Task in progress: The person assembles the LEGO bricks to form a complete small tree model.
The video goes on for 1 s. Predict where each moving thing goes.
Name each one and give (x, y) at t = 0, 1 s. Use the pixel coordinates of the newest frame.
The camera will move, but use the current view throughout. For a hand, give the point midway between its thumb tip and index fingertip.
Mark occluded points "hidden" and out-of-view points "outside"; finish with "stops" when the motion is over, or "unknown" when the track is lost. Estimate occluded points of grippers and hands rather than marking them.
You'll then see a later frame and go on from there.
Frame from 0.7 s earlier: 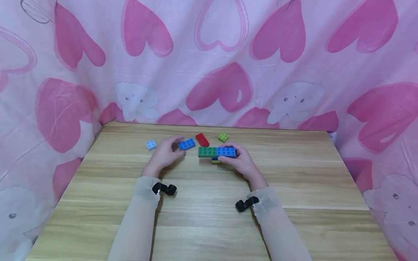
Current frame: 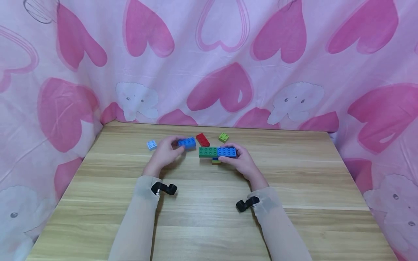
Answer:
long blue LEGO brick: (187, 143) (205, 141)
left hand: (185, 143) (204, 141)

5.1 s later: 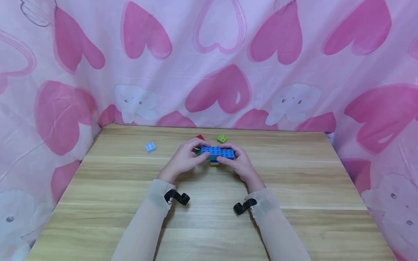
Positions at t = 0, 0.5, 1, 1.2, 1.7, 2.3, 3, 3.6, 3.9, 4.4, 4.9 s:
small lime green LEGO brick: (222, 138) (222, 138) (222, 138) (222, 138) (222, 138) (223, 138) (225, 138) (229, 134) (229, 135) (227, 142) (225, 148)
right hand: (219, 151) (220, 150) (234, 140) (230, 141) (226, 136) (221, 137) (225, 138) (228, 134) (230, 136) (228, 143) (225, 149)

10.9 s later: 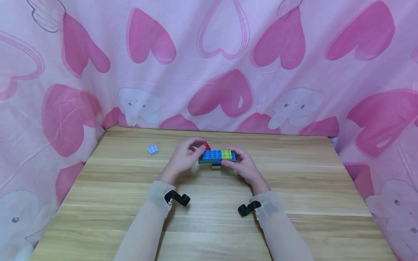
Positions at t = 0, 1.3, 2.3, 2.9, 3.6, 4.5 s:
long red LEGO brick: (205, 145) (203, 141) (200, 139) (201, 132) (214, 140) (219, 146)
left hand: (206, 144) (205, 139) (202, 139) (202, 131) (214, 140) (219, 145)

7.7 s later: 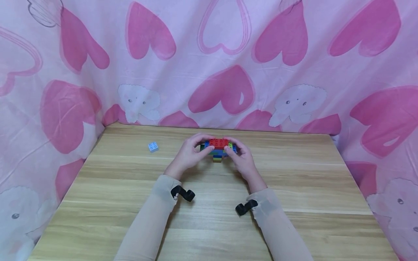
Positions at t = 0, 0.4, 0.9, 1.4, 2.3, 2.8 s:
left hand: (215, 143) (215, 143) (215, 143) (214, 143) (185, 132) (166, 130)

